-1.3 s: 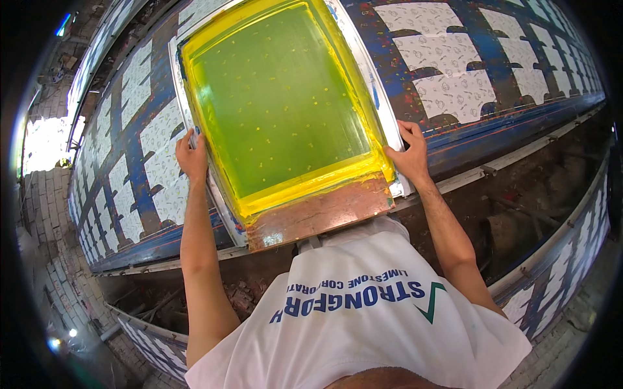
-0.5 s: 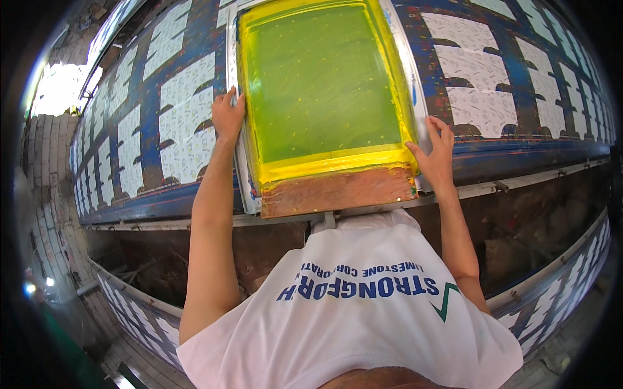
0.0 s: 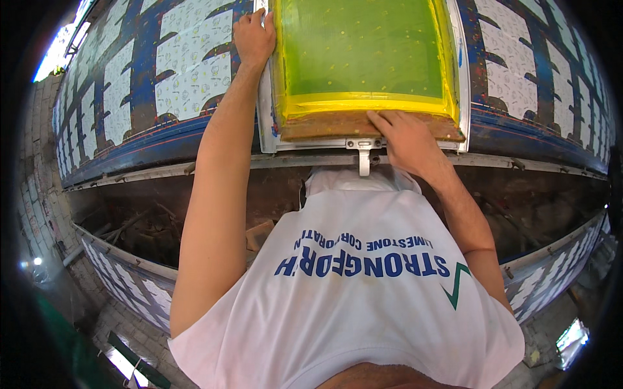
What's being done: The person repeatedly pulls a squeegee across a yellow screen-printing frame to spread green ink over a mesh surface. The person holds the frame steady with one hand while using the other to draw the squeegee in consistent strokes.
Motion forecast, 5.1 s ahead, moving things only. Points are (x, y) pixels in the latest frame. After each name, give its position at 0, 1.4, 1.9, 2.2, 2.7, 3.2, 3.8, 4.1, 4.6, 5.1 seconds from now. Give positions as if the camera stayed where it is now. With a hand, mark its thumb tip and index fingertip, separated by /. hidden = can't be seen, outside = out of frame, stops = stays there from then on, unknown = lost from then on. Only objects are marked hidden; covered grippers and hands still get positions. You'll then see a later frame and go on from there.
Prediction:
yellow-green screen-printing frame: (363, 44) (356, 30) (357, 25) (354, 25) (353, 28) (358, 35) (360, 31) (367, 34) (359, 36) (370, 28)
wooden squeegee: (370, 126) outside outside outside outside (389, 17) (378, 115) (380, 117) (378, 141) (371, 142)
left hand: (271, 15)/(263, 9) (261, 32)/(266, 13) (255, 37)/(264, 16) (256, 35)/(263, 16) (251, 36)/(260, 17) (255, 30)/(261, 13) (266, 23)/(270, 7) (271, 18)/(270, 6) (265, 22)/(259, 10) (261, 26)/(254, 15)
right hand: (390, 142)/(375, 114) (367, 4)/outside outside outside outside (385, 20)/(388, 18) (387, 118)/(382, 107) (391, 124)/(386, 110) (383, 153)/(374, 126) (455, 94)/(464, 82)

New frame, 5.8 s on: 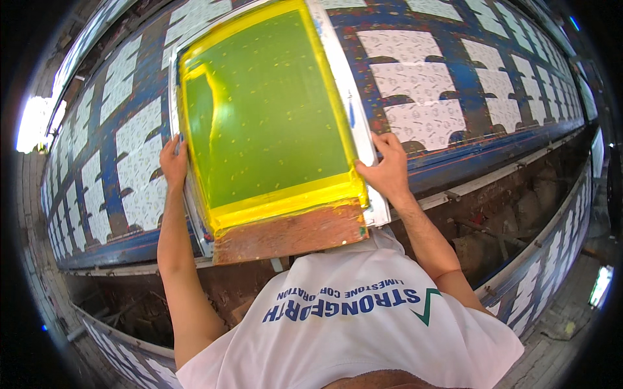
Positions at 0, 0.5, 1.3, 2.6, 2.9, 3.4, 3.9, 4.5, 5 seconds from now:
yellow-green screen-printing frame: (268, 119) (362, 88) (413, 91) (409, 95) (408, 94) (404, 94) (404, 92) (406, 97) (405, 104)
wooden squeegee: (290, 233) (389, 198) (437, 187) (437, 162) (417, 88) (391, 30) (389, 21) (372, 22) (390, 88)
left hand: (184, 142)/(176, 134) (256, 98)/(248, 86) (329, 93)/(321, 82) (337, 86)/(334, 80) (336, 88)/(334, 81) (331, 96)/(330, 84) (330, 101)/(332, 85) (329, 101)/(329, 83) (320, 95)/(317, 84)
right hand: (361, 161)/(371, 136) (446, 132)/(450, 114) (473, 136)/(475, 120) (446, 167)/(441, 152) (424, 94)/(418, 84) (397, 35)/(397, 31) (394, 25)/(392, 21) (382, 21)/(379, 18) (398, 83)/(390, 83)

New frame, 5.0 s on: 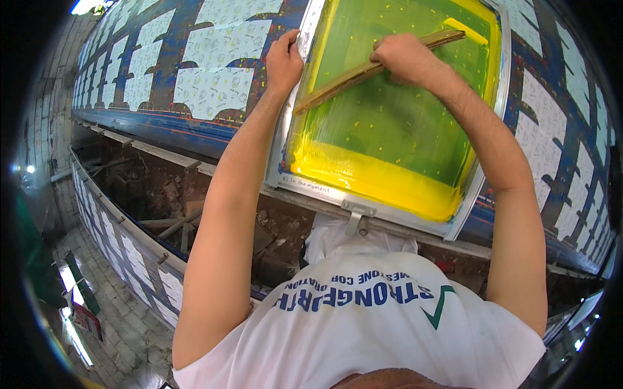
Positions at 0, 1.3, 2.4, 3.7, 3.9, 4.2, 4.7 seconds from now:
yellow-green screen-printing frame: (397, 95) (400, 97) (406, 83) (526, 141) (530, 145) (528, 149) (525, 151)
wooden squeegee: (380, 66) (377, 189) (365, 199) (484, 233) stops
left hand: (293, 45)/(296, 33) (321, 43)/(319, 26) (304, 44)/(302, 31) (470, 89)/(471, 74) (483, 98)/(485, 84) (480, 101)/(481, 87) (474, 101)/(475, 88)
right hand: (393, 66)/(382, 62) (389, 205)/(385, 186) (454, 187)/(476, 174) (534, 220)/(544, 209) stops

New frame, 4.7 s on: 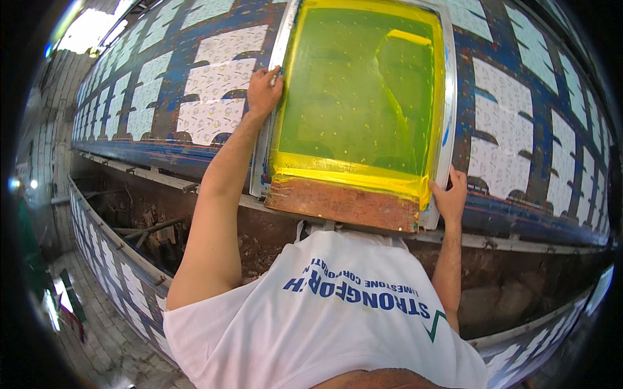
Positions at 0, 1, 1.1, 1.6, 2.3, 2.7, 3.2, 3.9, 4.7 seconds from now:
yellow-green screen-printing frame: (358, 95) (357, 109) (357, 110) (357, 95) (358, 93) (358, 97) (358, 100) (364, 111) (359, 104)
wooden squeegee: (342, 204) (366, 185) (367, 185) (361, 153) (364, 36) (369, 14) (375, 54) (362, 176) (348, 204)
left hand: (280, 77)/(279, 67) (286, 74)/(284, 68) (286, 74)/(285, 68) (288, 74)/(290, 66) (278, 80)/(282, 70) (279, 80)/(281, 70) (281, 76)/(283, 67) (293, 76)/(289, 61) (280, 76)/(278, 63)
right hand: (432, 182)/(448, 166) (375, 192)/(363, 179) (375, 194)/(363, 181) (366, 163)/(360, 144) (368, 42)/(370, 37) (378, 23)/(376, 15) (385, 61)/(385, 55) (372, 187)/(362, 169) (363, 225)/(362, 197)

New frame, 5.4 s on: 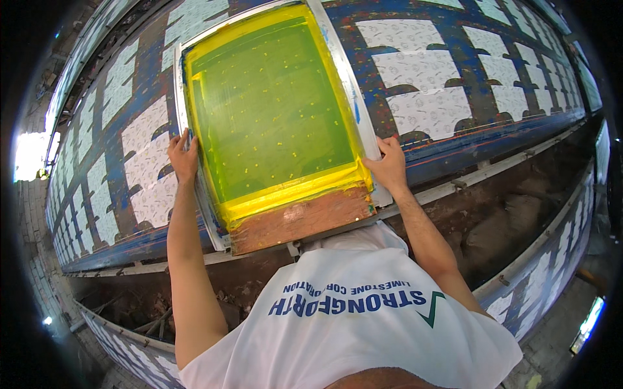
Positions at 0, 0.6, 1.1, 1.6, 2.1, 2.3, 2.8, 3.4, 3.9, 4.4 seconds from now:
yellow-green screen-printing frame: (274, 117) (303, 96) (407, 80) (416, 86) (407, 92) (411, 94) (413, 87) (407, 84) (403, 84) (406, 90)
wooden squeegee: (302, 221) (335, 209) (443, 172) (449, 173) (448, 174) (450, 173) (448, 166) (397, 40) (389, 4) (408, 59)
left hand: (194, 138)/(186, 129) (199, 119)/(192, 109) (314, 83)/(306, 70) (329, 84)/(321, 71) (338, 84)/(328, 72) (340, 83)/(331, 71) (342, 78)/(336, 71) (330, 98)/(334, 75) stops
right hand: (366, 160)/(375, 140) (402, 141)/(411, 119) (477, 123)/(479, 106) (479, 128)/(482, 110) (475, 155)/(478, 132) (465, 183)/(454, 167) (456, 171)/(447, 151) (399, 44)/(399, 40) (381, 4)/(380, 3) (413, 60)/(411, 57)

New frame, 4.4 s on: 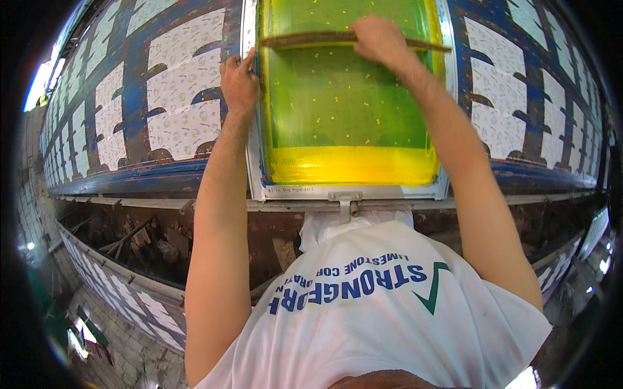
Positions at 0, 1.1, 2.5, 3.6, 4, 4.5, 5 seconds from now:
yellow-green screen-printing frame: (348, 76) (352, 76) (362, 62) (490, 95) (486, 101) (491, 113) (476, 105)
wooden squeegee: (357, 40) (356, 183) (353, 191) (479, 187) (474, 188) (481, 187) (493, 181)
left hand: (246, 72)/(254, 50) (257, 58)/(252, 43) (246, 63)/(240, 50) (423, 61)/(422, 46) (414, 60)/(411, 46) (422, 62)/(418, 45) (427, 59)/(425, 46)
right hand: (361, 43)/(362, 38) (361, 192)/(355, 173) (441, 147)/(456, 128) (519, 156)/(527, 142) (518, 154)/(526, 142) (517, 174)/(527, 159) (500, 189)/(499, 175)

